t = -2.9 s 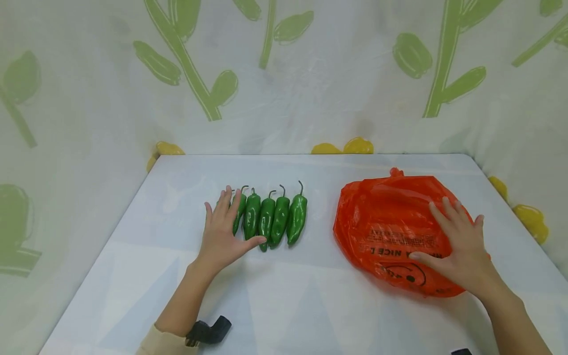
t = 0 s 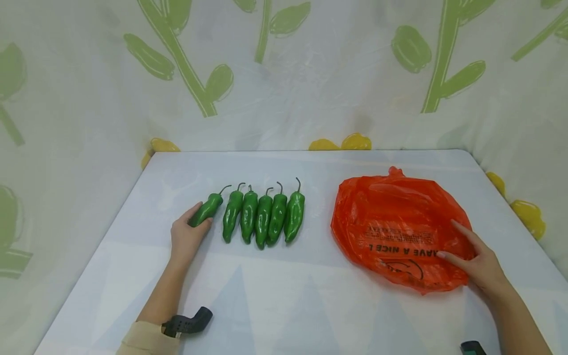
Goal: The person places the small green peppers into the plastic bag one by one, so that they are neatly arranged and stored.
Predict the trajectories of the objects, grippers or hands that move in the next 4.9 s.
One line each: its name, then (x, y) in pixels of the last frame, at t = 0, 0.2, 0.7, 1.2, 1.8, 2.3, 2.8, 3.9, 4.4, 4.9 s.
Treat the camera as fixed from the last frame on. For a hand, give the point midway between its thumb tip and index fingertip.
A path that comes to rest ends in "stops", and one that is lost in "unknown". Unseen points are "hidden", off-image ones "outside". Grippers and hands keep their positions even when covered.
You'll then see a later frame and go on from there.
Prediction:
small green pepper: (204, 212) (205, 210) (207, 200) (225, 190) (257, 186) (297, 187) (330, 198) (399, 206) stops
left hand: (203, 212) (204, 209) (206, 198) (224, 189) (258, 185) (297, 187) (329, 197) (396, 205) (393, 198) (395, 203)

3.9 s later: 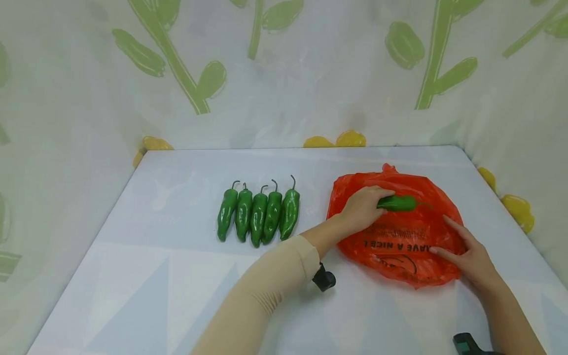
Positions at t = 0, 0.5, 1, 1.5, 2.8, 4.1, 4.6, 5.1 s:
left hand: (391, 202) (387, 195) (389, 199) (392, 203) (363, 190) (287, 186) (247, 184) (220, 186)

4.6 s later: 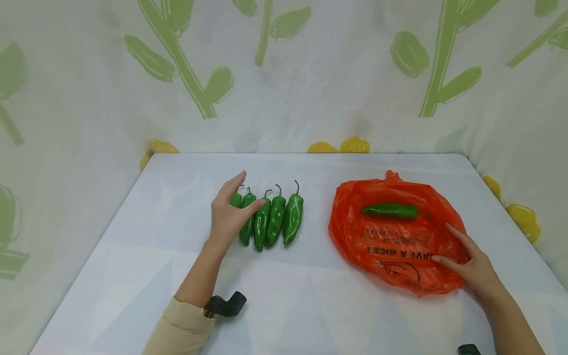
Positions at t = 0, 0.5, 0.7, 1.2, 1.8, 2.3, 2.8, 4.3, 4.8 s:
small green pepper: (234, 203) (234, 203) (234, 203) (234, 203) (231, 215) (225, 204) (238, 195) (346, 193) (384, 205)
left hand: (252, 188) (224, 190) (226, 194) (229, 202) (229, 205) (225, 200) (239, 191) (352, 191) (389, 203)

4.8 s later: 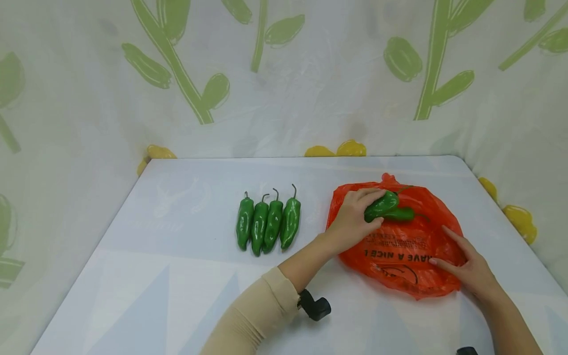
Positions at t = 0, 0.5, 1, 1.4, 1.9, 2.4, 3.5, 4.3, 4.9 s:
small green pepper: (379, 207) (397, 220) (395, 228) (391, 230) (391, 230) (390, 228) stops
left hand: (385, 205) (401, 220) (404, 229) (401, 230) (398, 226) (393, 223) (369, 217) (301, 213) (257, 209)

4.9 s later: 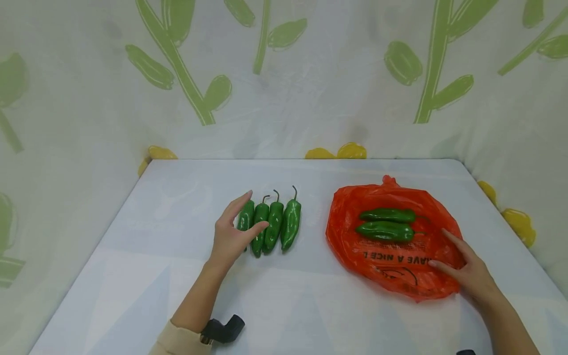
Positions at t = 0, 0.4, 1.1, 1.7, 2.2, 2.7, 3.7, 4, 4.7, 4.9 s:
small green pepper: (246, 220) (246, 220) (246, 220) (241, 219) (239, 218) (239, 213) (273, 206) (293, 206) (339, 211) (354, 214)
left hand: (258, 210) (247, 209) (247, 216) (242, 218) (237, 218) (238, 213) (274, 206) (294, 207) (340, 211) (354, 216)

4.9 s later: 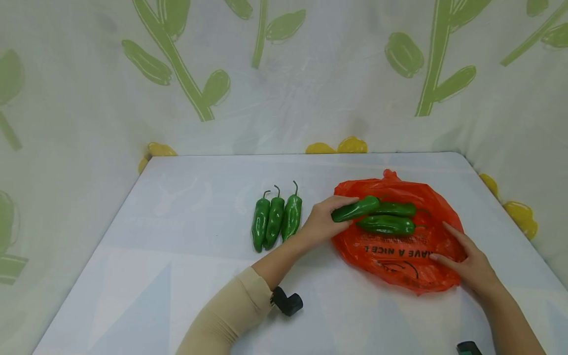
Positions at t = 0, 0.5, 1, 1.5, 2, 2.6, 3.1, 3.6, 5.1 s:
small green pepper: (355, 209) (387, 225) (393, 235) (393, 238) (396, 238) (395, 238) stops
left hand: (355, 211) (388, 226) (395, 235) (395, 238) (397, 238) (395, 238) (391, 236) (378, 230) (311, 209)

